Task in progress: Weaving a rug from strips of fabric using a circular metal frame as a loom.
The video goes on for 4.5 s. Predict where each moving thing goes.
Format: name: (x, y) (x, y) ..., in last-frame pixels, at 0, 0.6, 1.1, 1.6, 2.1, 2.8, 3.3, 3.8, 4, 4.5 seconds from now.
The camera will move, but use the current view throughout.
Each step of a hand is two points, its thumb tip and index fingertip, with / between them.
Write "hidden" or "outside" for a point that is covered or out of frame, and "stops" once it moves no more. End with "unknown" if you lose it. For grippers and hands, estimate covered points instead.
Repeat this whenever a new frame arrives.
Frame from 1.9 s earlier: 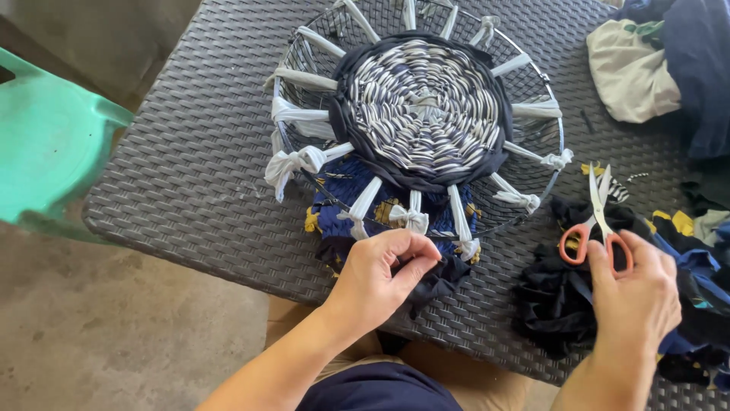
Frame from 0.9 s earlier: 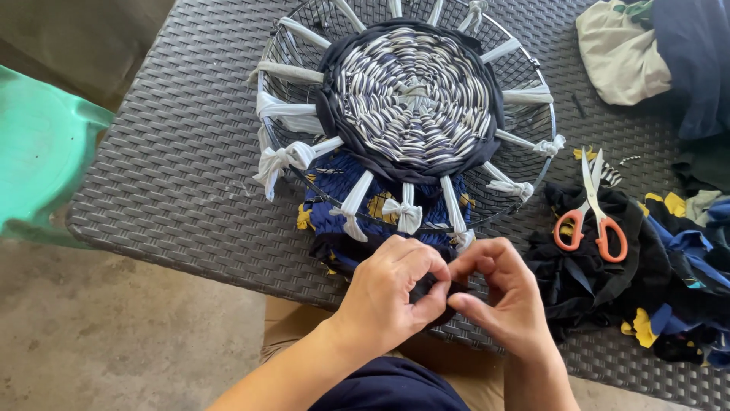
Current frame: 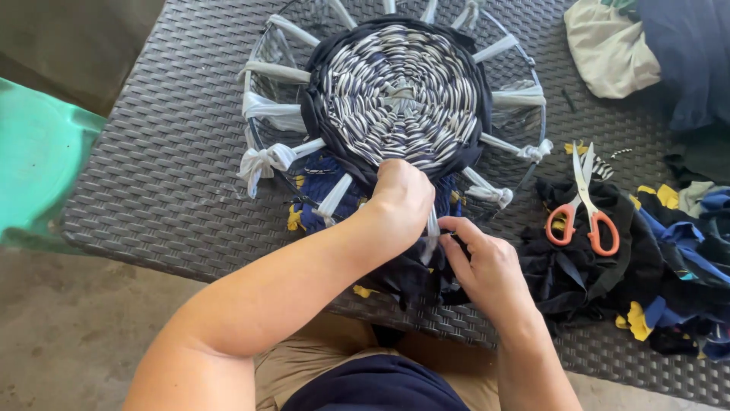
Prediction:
long black fabric strip: (428, 274) (446, 238) (412, 215) (406, 217) (405, 211) (403, 211) (403, 213) (401, 215) (404, 215) (400, 221)
left hand: (406, 213)/(408, 208) (396, 228)/(405, 223) (392, 223)/(388, 203) (395, 229)/(391, 208) (392, 219)/(395, 195) (394, 222)/(397, 180) (395, 225)/(396, 187) (383, 208)/(372, 165) (393, 216)/(388, 204) (374, 222)/(367, 218)
right hand: (443, 241)/(444, 218) (474, 231)/(475, 214) (422, 227)/(418, 213) (405, 226)/(411, 220) (406, 224)/(414, 219) (405, 227)/(418, 215) (411, 226)/(415, 225) (412, 228)/(417, 227) (411, 228)/(417, 228) (420, 228)/(427, 228)

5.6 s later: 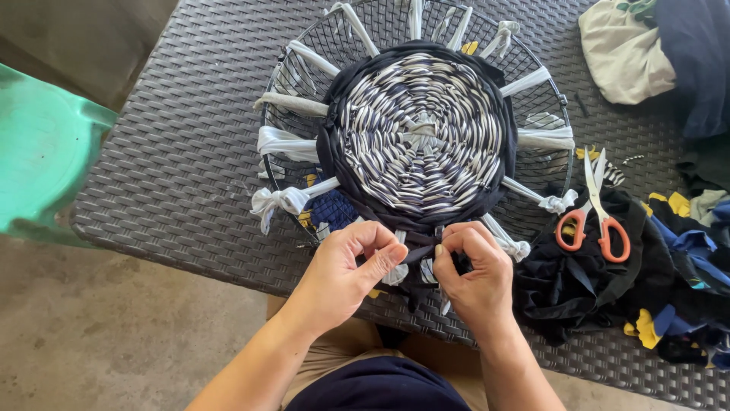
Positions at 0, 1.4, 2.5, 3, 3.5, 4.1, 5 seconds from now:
long black fabric strip: (423, 250) (485, 247) (479, 249) (471, 267) (520, 256) (435, 257) (440, 254)
left hand: (406, 252)/(393, 262) (375, 223)/(373, 222) (392, 243)/(386, 236) (444, 272)/(435, 264) (411, 246)/(401, 243) (420, 262)/(414, 261) (427, 267)/(433, 258)
right hand: (440, 250)/(447, 250) (602, 280)/(605, 275) (555, 282)/(559, 276) (501, 293)/(499, 280) (688, 265)/(675, 274) (449, 268)/(456, 252) (447, 262)/(458, 256)

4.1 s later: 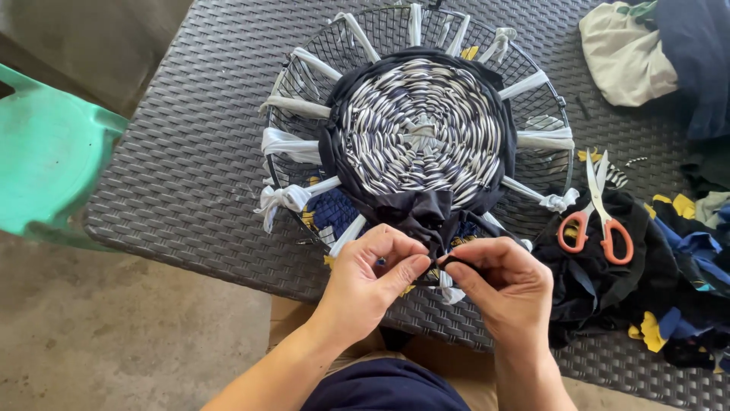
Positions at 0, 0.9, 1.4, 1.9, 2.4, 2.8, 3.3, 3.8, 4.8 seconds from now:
left hand: (425, 262)/(419, 261) (432, 267)/(438, 258) (436, 267)/(433, 258) (436, 267)/(428, 253) (431, 263)/(425, 252) (431, 262)/(428, 249) (432, 263)/(429, 251) (425, 262)/(424, 255) (432, 276)/(432, 265)
right hand: (454, 269)/(461, 253) (452, 263)/(463, 256) (448, 267)/(458, 255) (452, 259)/(466, 245) (449, 261)/(459, 253) (448, 255)/(446, 248) (445, 257)/(446, 252) (449, 257)/(448, 258) (448, 273)/(456, 269)

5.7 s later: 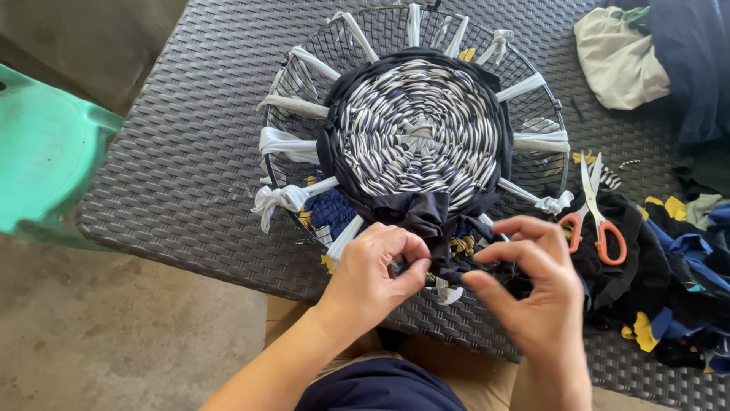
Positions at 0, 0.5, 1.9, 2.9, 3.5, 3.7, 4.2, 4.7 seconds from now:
long black fabric strip: (456, 273) (471, 280) (544, 265) (463, 250) (469, 278) (467, 272) (476, 271) (572, 259)
left hand: (424, 267)/(419, 263) (472, 263)/(453, 265) (438, 237)/(414, 250) (465, 249)/(450, 247) (479, 282)/(464, 271) (477, 260)/(461, 262) (464, 283)/(456, 272) (439, 233)/(427, 231)

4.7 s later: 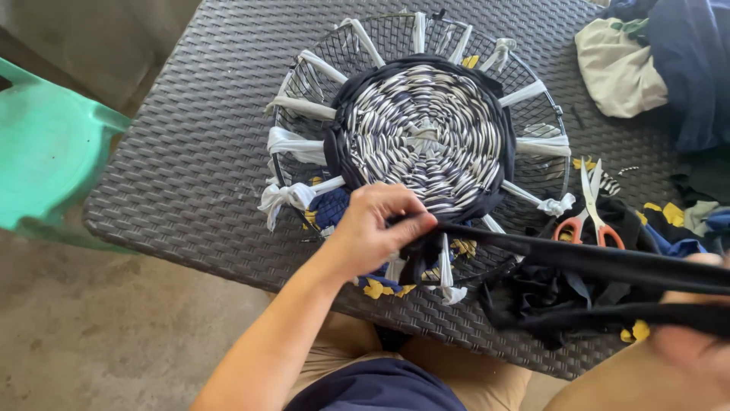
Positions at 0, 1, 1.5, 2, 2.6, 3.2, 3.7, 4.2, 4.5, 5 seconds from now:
long black fabric strip: (570, 257) (567, 238) (456, 235) (527, 258) (543, 257) (530, 249) (534, 272) (455, 247) (445, 220) (397, 210)
left hand: (441, 231)/(428, 229) (450, 226)/(439, 223) (443, 222)/(431, 228) (452, 239)/(459, 232) (469, 265)/(464, 260) (388, 274)/(372, 269) (318, 196)/(305, 201) (431, 250)/(450, 224) (415, 228)/(415, 201) (387, 222)/(372, 164)
right hand: (667, 261)/(659, 265) (570, 229)/(591, 207) (458, 247)/(467, 251) (609, 266)/(593, 283) (621, 250)/(602, 264) (574, 249)/(574, 255) (607, 292)/(599, 272) (475, 280)/(482, 229) (499, 252)/(504, 235) (467, 268)/(463, 250)

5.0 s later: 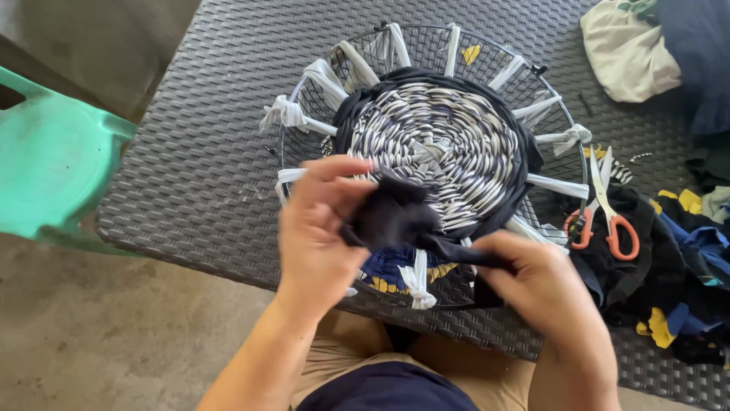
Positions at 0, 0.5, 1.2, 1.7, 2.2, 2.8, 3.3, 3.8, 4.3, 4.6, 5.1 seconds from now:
round wire loom with woven rug: (429, 155) (429, 155) (429, 155) (429, 155) (429, 152) (422, 153) (422, 155) (429, 159) (435, 158) (432, 158) (415, 152)
long black fabric strip: (401, 217) (392, 229) (424, 254) (419, 255) (515, 261) (498, 275) (487, 293) (454, 286) (536, 273) (555, 271) (581, 268)
left hand: (391, 232)/(374, 175) (395, 239)/(391, 201) (401, 258)/(403, 257) (407, 274)/(403, 269) (386, 262)/(359, 264) (486, 296)/(499, 254) (464, 306)/(470, 292) (437, 299)/(442, 291) (383, 240)/(388, 231) (388, 245)/(383, 242) (336, 191)/(322, 187)
right hand: (476, 273)/(471, 255) (438, 290)/(450, 266) (431, 286)/(430, 252) (439, 275)/(443, 250) (542, 271)/(545, 255) (505, 295)/(505, 260) (492, 263)/(481, 250) (460, 289)/(455, 267) (523, 286)/(516, 257) (547, 286)/(539, 257) (569, 275)/(587, 243)

